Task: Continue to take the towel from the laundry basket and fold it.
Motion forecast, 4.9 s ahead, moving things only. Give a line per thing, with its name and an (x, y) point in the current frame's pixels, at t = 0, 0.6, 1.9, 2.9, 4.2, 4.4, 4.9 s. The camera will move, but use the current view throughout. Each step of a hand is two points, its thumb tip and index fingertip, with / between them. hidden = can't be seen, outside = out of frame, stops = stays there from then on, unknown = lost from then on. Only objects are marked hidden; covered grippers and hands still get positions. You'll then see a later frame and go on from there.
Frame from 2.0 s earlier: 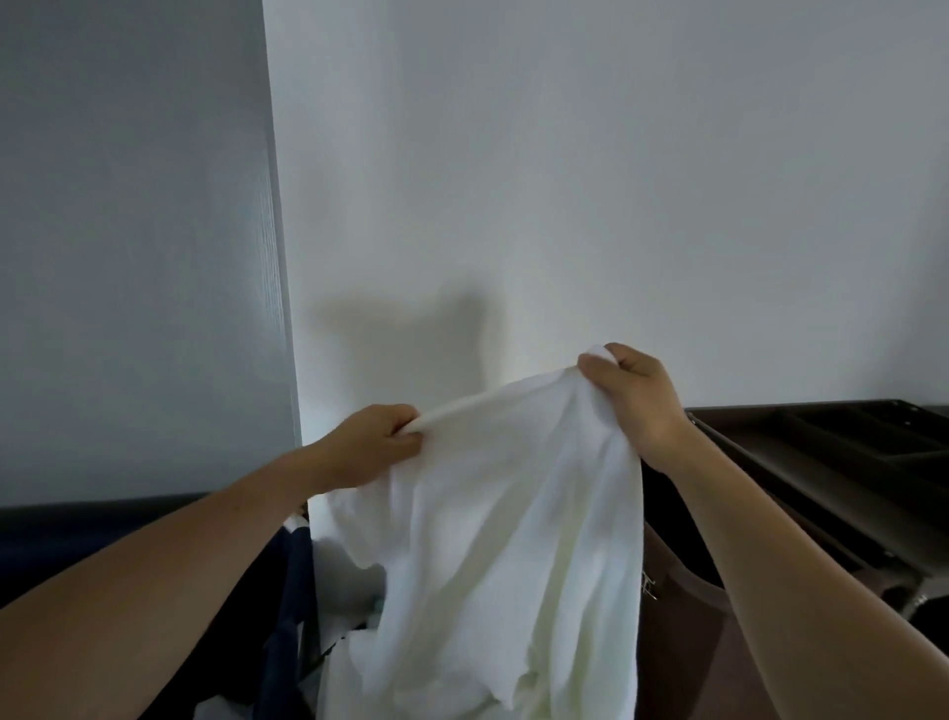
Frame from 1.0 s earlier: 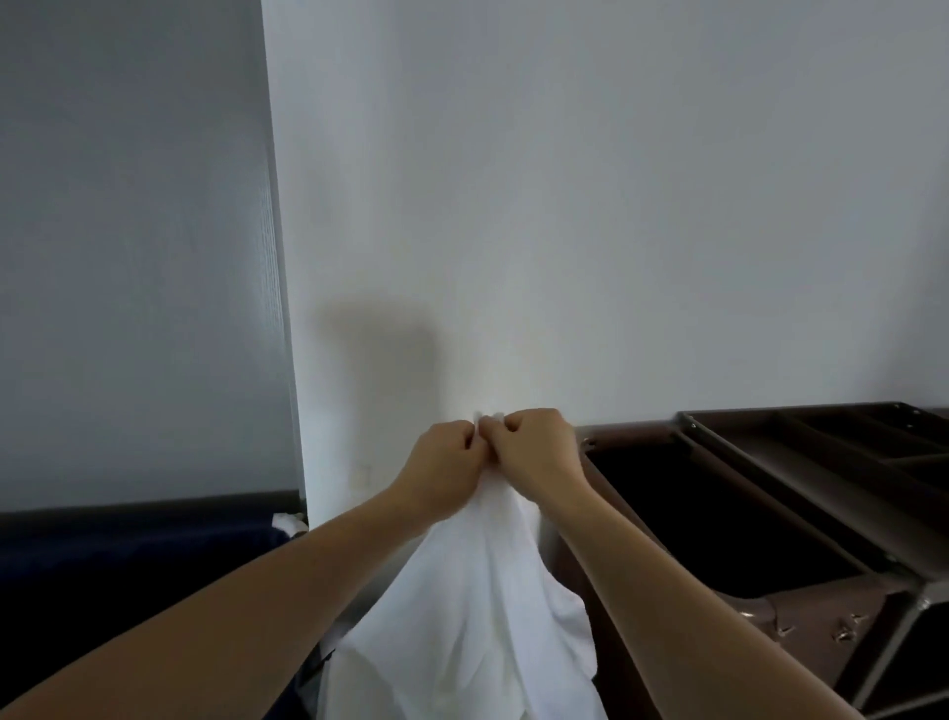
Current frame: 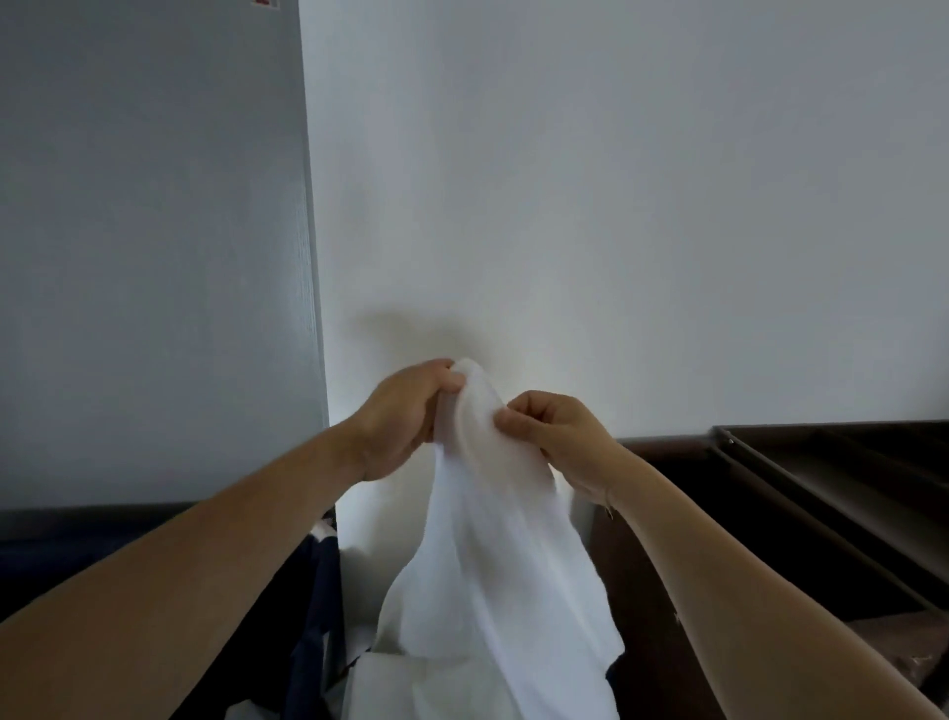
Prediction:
white towel: (504, 557) (455, 488) (477, 471) (499, 591) (485, 606) (472, 605) (460, 557)
left hand: (459, 381)/(467, 397) (414, 261)/(415, 289) (303, 248)/(318, 272) (491, 444)/(527, 439) (491, 488)/(478, 493) (492, 477)/(476, 472) (392, 359)/(378, 361)
right hand: (484, 423)/(499, 436) (488, 302)/(505, 292) (596, 269)/(614, 317) (508, 425)/(513, 435) (513, 475)/(527, 483) (509, 486)/(530, 499) (582, 499)/(584, 515)

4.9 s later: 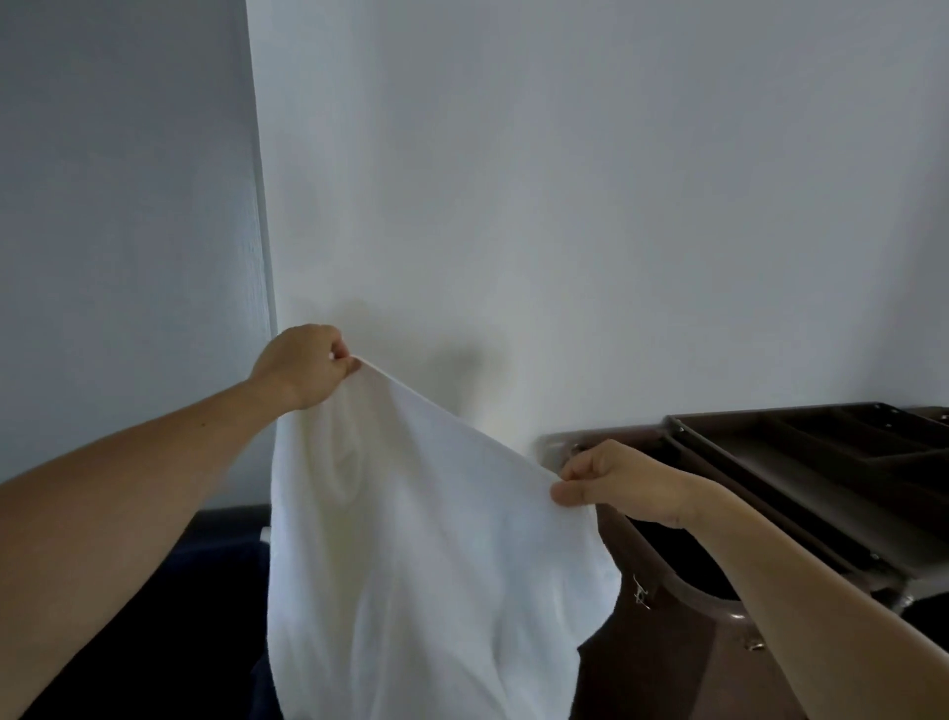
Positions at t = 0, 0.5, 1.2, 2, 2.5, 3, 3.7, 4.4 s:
white towel: (430, 557) (427, 565) (448, 564) (474, 618) (460, 621) (427, 569) (439, 435) (445, 432)
left hand: (355, 359)/(340, 363) (320, 372)/(304, 388) (317, 394)/(304, 413) (497, 418)/(484, 459) (502, 446)/(473, 465) (434, 369)/(425, 385) (291, 232)/(292, 230) (272, 198)/(275, 208)
right hand: (548, 491)/(550, 507) (598, 479)/(622, 499) (659, 428)/(655, 402) (524, 431)/(520, 423) (509, 438)/(493, 469) (512, 527)/(513, 491) (588, 291)/(608, 314) (603, 216)/(610, 216)

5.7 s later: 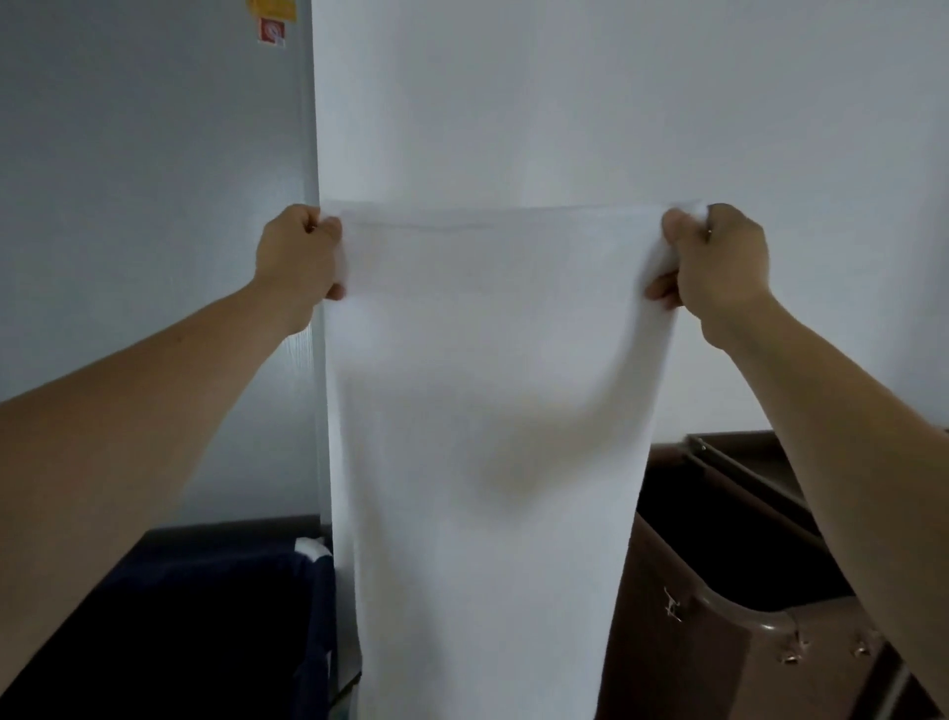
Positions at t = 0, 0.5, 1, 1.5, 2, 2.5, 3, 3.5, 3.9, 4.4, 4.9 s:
white towel: (492, 468) (513, 489) (513, 416) (521, 626) outside outside outside outside outside outside outside
left hand: (328, 217)/(334, 227) (369, 274)/(370, 275) (356, 234)/(363, 236) (288, 395)/(288, 400) outside (324, 690)/(333, 697) (371, 712)/outside (379, 672)/(357, 664) outside outside outside
right hand: (676, 217)/(676, 242) (661, 274)/(660, 291) (658, 258)/(658, 273) (705, 395)/(702, 416) outside (653, 667)/(673, 707) (562, 682)/(572, 696) (549, 638)/(566, 631) outside outside outside

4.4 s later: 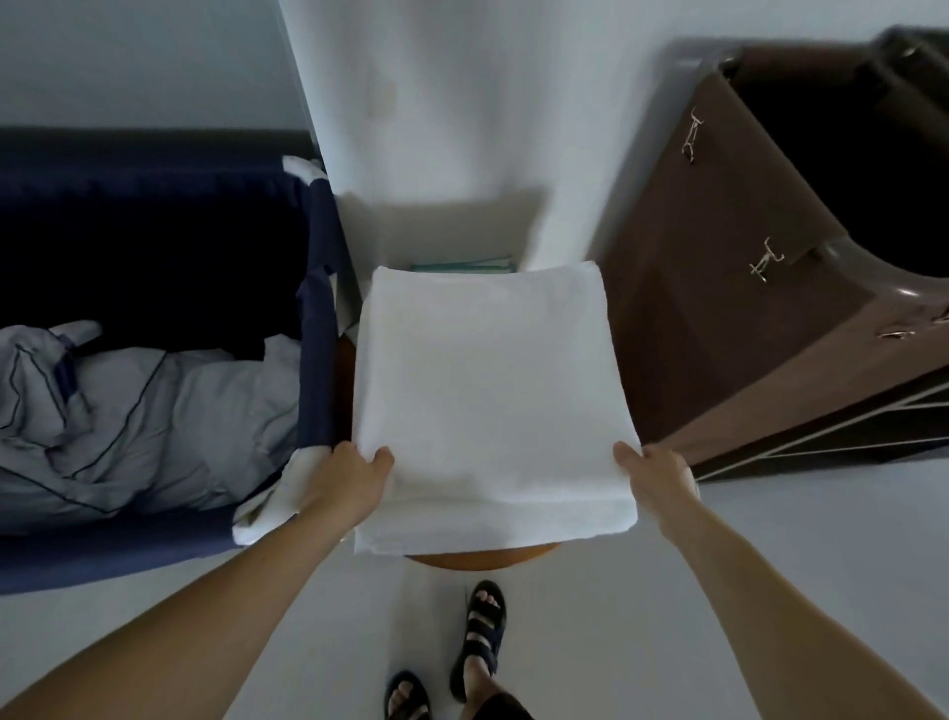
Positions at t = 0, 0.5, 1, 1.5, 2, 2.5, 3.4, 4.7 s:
white towel: (492, 386) (493, 388) (492, 390) (499, 310) (488, 394) (488, 410) (489, 355) (489, 355)
left hand: (379, 445)/(359, 463) (379, 474)/(357, 479) (398, 467)/(387, 475) (365, 253)/(365, 252) (358, 485)/(364, 482) (359, 495)/(356, 467) (450, 472)/(424, 421) (126, 338)/(106, 316)
right hand: (620, 442)/(628, 464) (611, 450)/(623, 466) (601, 459)/(614, 456) (635, 283)/(641, 279) (607, 442)/(616, 442) (613, 452)/(618, 463) (536, 449)/(558, 407) (187, 362)/(210, 327)

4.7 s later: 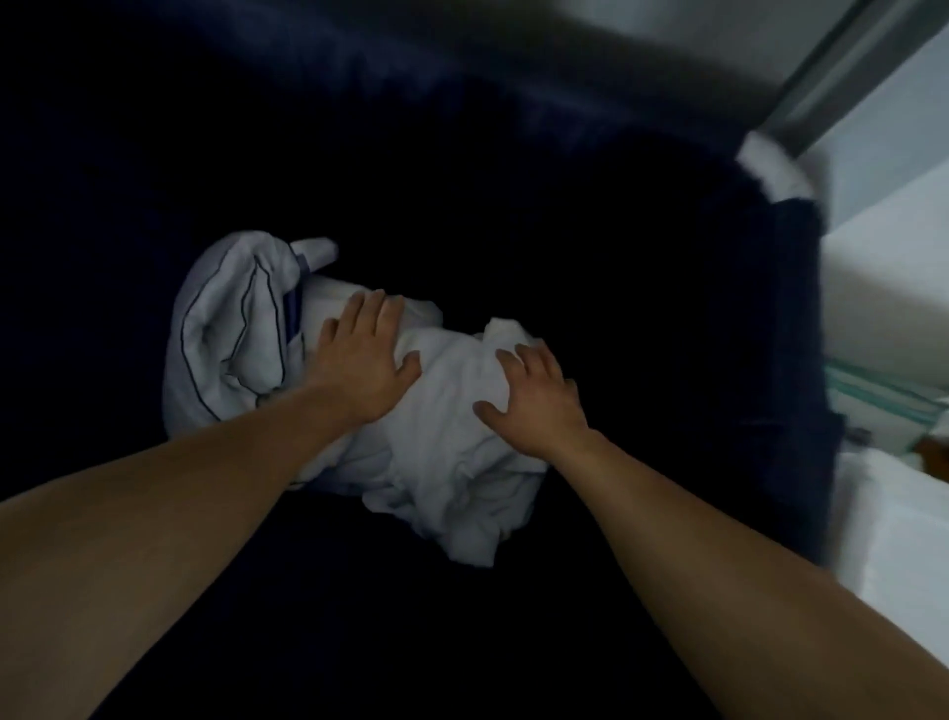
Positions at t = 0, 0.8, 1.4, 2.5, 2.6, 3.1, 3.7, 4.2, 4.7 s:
white towel: (452, 430) (463, 423) (671, 488) hidden hidden hidden hidden hidden hidden
left hand: (419, 348)/(393, 295) (433, 432)/(427, 368) (693, 439)/(664, 313) unknown
right hand: (473, 401)/(502, 346) (491, 412)/(488, 405) (914, 367)/outside unknown

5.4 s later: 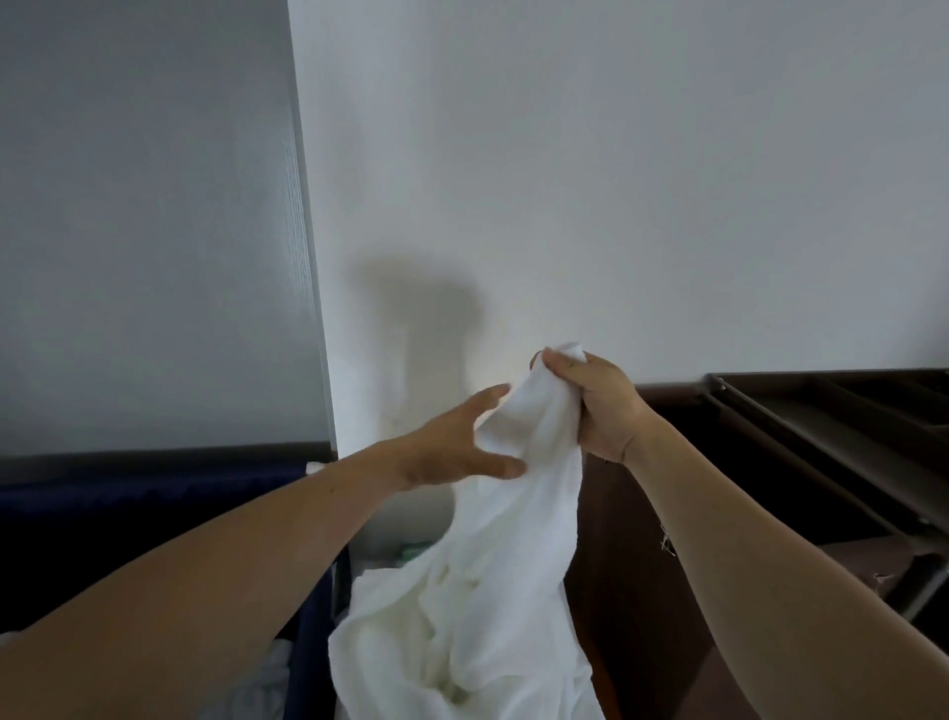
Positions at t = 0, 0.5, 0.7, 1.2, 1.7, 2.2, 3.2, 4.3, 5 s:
white towel: (489, 579) (508, 558) (506, 549) (474, 571) (479, 559) (522, 576) (496, 531) (528, 525) (494, 522)
left hand: (527, 467)/(517, 392) (520, 489)/(537, 464) (476, 459)/(494, 460) (487, 380)/(504, 388) (470, 385)/(495, 381) (475, 488)/(480, 446) (492, 389)/(481, 411) (507, 459)/(505, 470) (453, 437)/(430, 440)
right hand: (538, 354)/(532, 371) (562, 328)/(560, 349) (576, 328)/(575, 348) (525, 433)/(499, 378) (533, 404)/(531, 407) (549, 370)/(588, 361) (560, 341)/(552, 349) (695, 264)/(690, 291) (649, 285)/(647, 309)

